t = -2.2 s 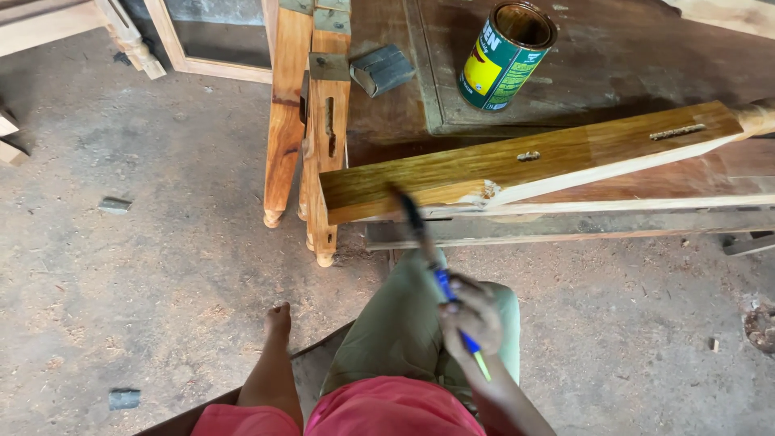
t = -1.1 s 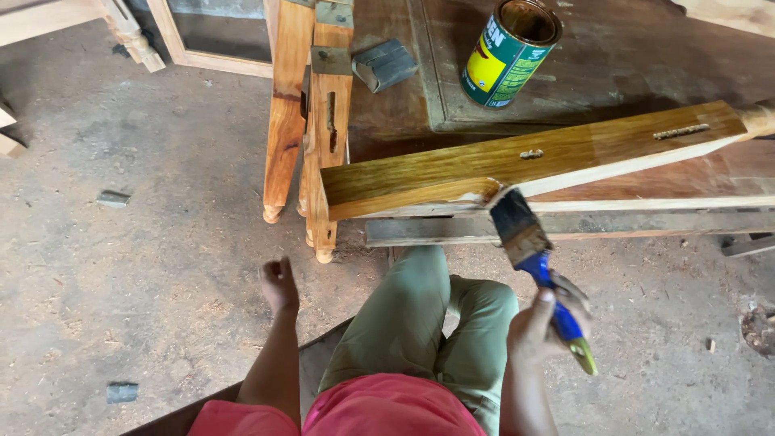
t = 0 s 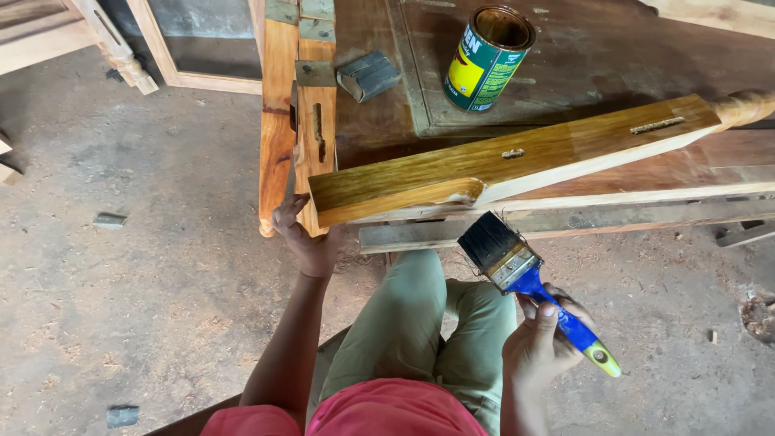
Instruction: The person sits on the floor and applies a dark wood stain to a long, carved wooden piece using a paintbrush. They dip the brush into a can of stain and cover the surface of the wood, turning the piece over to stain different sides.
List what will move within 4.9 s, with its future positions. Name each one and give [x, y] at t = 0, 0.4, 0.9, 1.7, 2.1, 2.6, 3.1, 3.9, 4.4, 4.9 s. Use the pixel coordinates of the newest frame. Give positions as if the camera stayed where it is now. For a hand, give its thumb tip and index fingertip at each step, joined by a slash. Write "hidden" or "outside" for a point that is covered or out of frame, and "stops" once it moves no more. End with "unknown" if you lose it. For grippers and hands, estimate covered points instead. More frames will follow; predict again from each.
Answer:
blue-handled paintbrush: [528, 285] [522, 286] [528, 268] [534, 271] [534, 265] [538, 242] [530, 260] [515, 266] [569, 262] [595, 244]
long carved wooden leg: [519, 162] [523, 162] [539, 157] [539, 160] [537, 161] [535, 161] [532, 164] stops
left hand: [339, 216]/[304, 203] [336, 207]/[307, 200] [351, 214]/[317, 211] [351, 216]/[317, 211] [350, 218]/[316, 211] [350, 221]/[315, 213] [349, 220]/[315, 212] [348, 225]/[314, 220] stops
right hand: [550, 309]/[564, 304] [536, 310]/[560, 307] [536, 292]/[567, 299] [533, 292]/[554, 304] [533, 281]/[551, 295] [538, 256]/[566, 270] [526, 271]/[542, 283] [509, 281]/[524, 294] [570, 284]/[595, 295] [591, 263]/[608, 266]

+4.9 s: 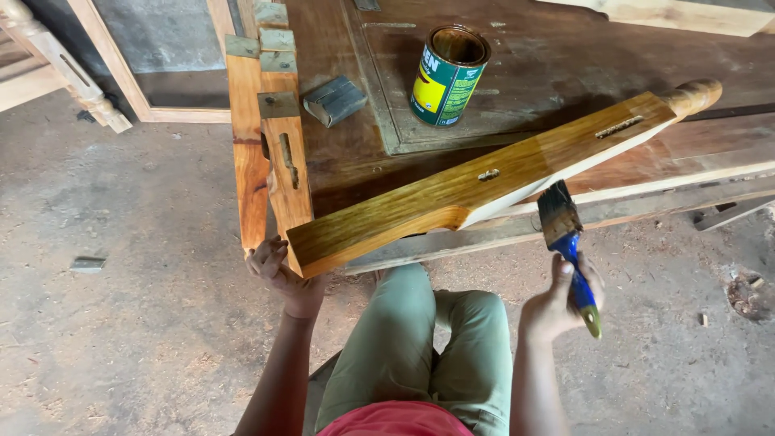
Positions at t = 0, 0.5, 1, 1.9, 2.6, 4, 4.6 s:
blue-handled paintbrush: [567, 248] [482, 262] [530, 261] [487, 268] [546, 262] [540, 276] [605, 240]
right hand: [565, 267]/[581, 269] [486, 291]/[494, 289] [541, 286]/[548, 283] [493, 299]/[502, 298] [557, 291]/[572, 291] [564, 293]/[567, 297] [621, 258]/[626, 269]

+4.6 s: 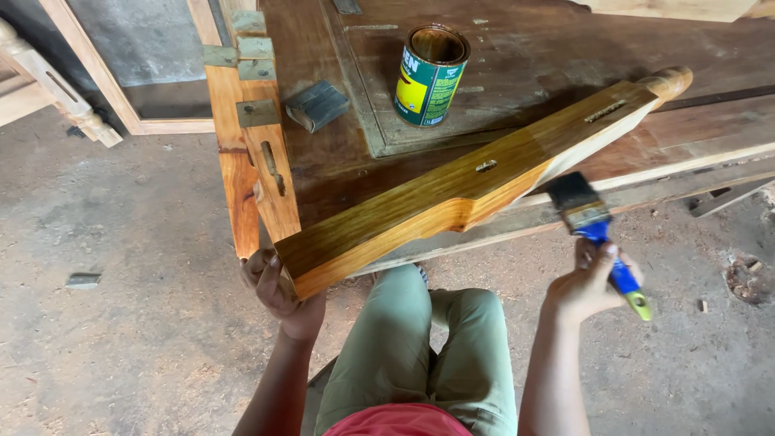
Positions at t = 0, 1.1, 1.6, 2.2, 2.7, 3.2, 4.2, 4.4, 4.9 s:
blue-handled paintbrush: [596, 234] [533, 269] [510, 288] [554, 232] [477, 277] [510, 265] [553, 283] [571, 291] [635, 135]
left hand: [325, 263]/[280, 262] [326, 263]/[281, 260] [323, 261]/[278, 258] [318, 265]/[277, 267] [318, 260]/[270, 254] [302, 305]/[227, 228] [453, 330]/[438, 312] [411, 278]/[403, 276] [369, 268]/[363, 264]
right hand: [613, 252]/[619, 263] [555, 285]/[565, 294] [530, 304]/[541, 310] [564, 251]/[577, 257] [476, 298]/[489, 303] [516, 286]/[528, 289] [567, 304]/[582, 304] [586, 309]/[601, 311] [667, 122]/[678, 120]

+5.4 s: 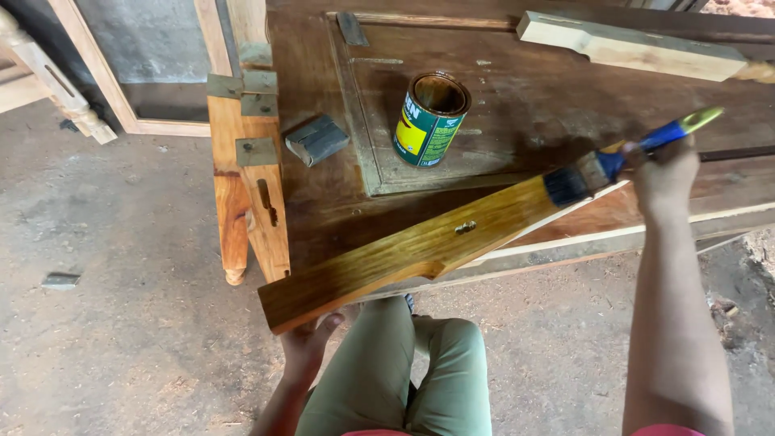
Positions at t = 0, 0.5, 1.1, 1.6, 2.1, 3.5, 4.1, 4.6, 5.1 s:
blue-handled paintbrush: [615, 161] [519, 210] [613, 158] [626, 144] [638, 142] [615, 153] [637, 148] [661, 152] [631, 161]
left hand: [338, 319]/[327, 298] [330, 319]/[316, 299] [318, 318]/[314, 313] [315, 318]/[308, 309] [318, 319]/[310, 311] stops
right hand: [631, 144]/[652, 131] [523, 212]/[530, 203] [626, 146]/[638, 144] [637, 133]/[658, 124] [654, 132]/[678, 126] [621, 141]/[640, 126] [656, 133]/[669, 124] [670, 148]/[673, 135] [644, 156]/[645, 148]

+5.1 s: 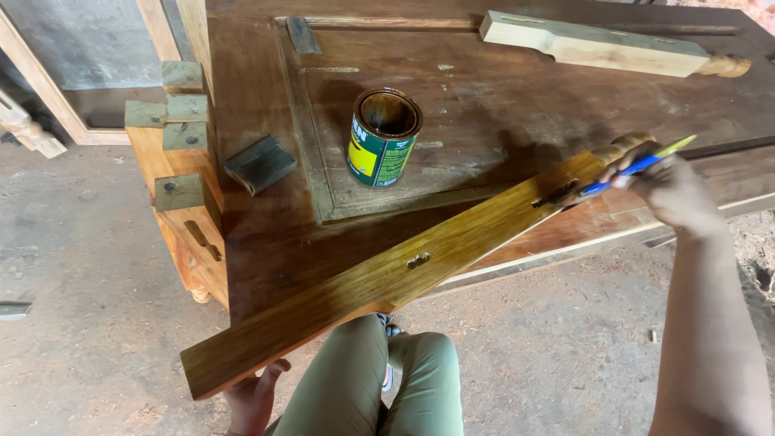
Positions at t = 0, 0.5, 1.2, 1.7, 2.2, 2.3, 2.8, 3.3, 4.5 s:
blue-handled paintbrush: [602, 185] [598, 187] [573, 178] [524, 200] [491, 167] [479, 118] [402, 102] [392, 103] [409, 88]
left hand: [280, 361]/[268, 349] [272, 364]/[264, 355] [269, 363]/[265, 358] [271, 362]/[268, 360] [270, 362]/[266, 357] [271, 361]/[268, 359] [267, 367]/[247, 354] [253, 380]/[158, 363] [261, 396]/[196, 363]
right hand: [615, 180]/[616, 173] [608, 181]/[613, 174] [584, 174]/[591, 161] [531, 194]/[539, 188] [507, 160]/[530, 148] [495, 108]/[520, 94] [398, 90]/[411, 74] [384, 114]/[399, 101] [407, 77]/[417, 59]

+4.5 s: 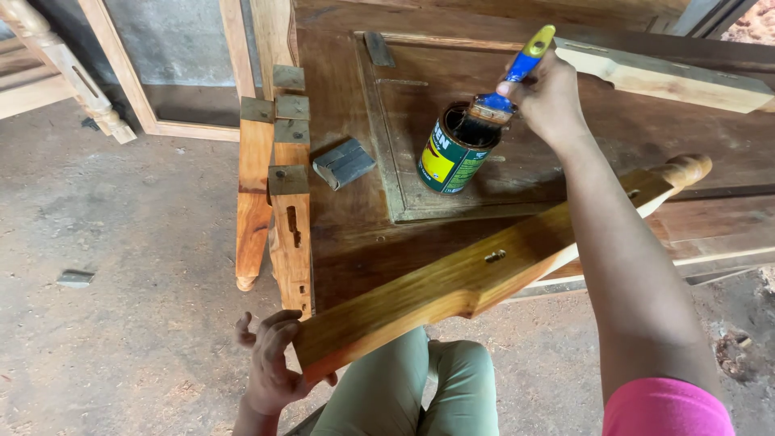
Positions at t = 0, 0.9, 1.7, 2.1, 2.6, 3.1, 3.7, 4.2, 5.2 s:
blue-handled paintbrush: [500, 97] [480, 108] [536, 88] [602, 155] [614, 170] [670, 151] [671, 133] [665, 135] [565, 172]
long carved wooden leg: [499, 264] [482, 237] [483, 239] [486, 236] [488, 232] [485, 236] [488, 230] stops
left hand: [342, 367]/[295, 327] [316, 335]/[279, 303] [309, 342]/[268, 301] [296, 333]/[249, 304] [292, 331]/[255, 296] [281, 339]/[249, 296] [282, 336]/[253, 293] [284, 334]/[253, 291] [291, 329]/[255, 289]
right hand: [500, 87]/[512, 71] [475, 101]/[488, 83] [527, 82]/[542, 64] [623, 131]/[634, 125] [625, 156]/[640, 140] [682, 142]/[709, 136] [683, 127]/[706, 115] [675, 133]/[696, 120] [567, 169]/[585, 160]

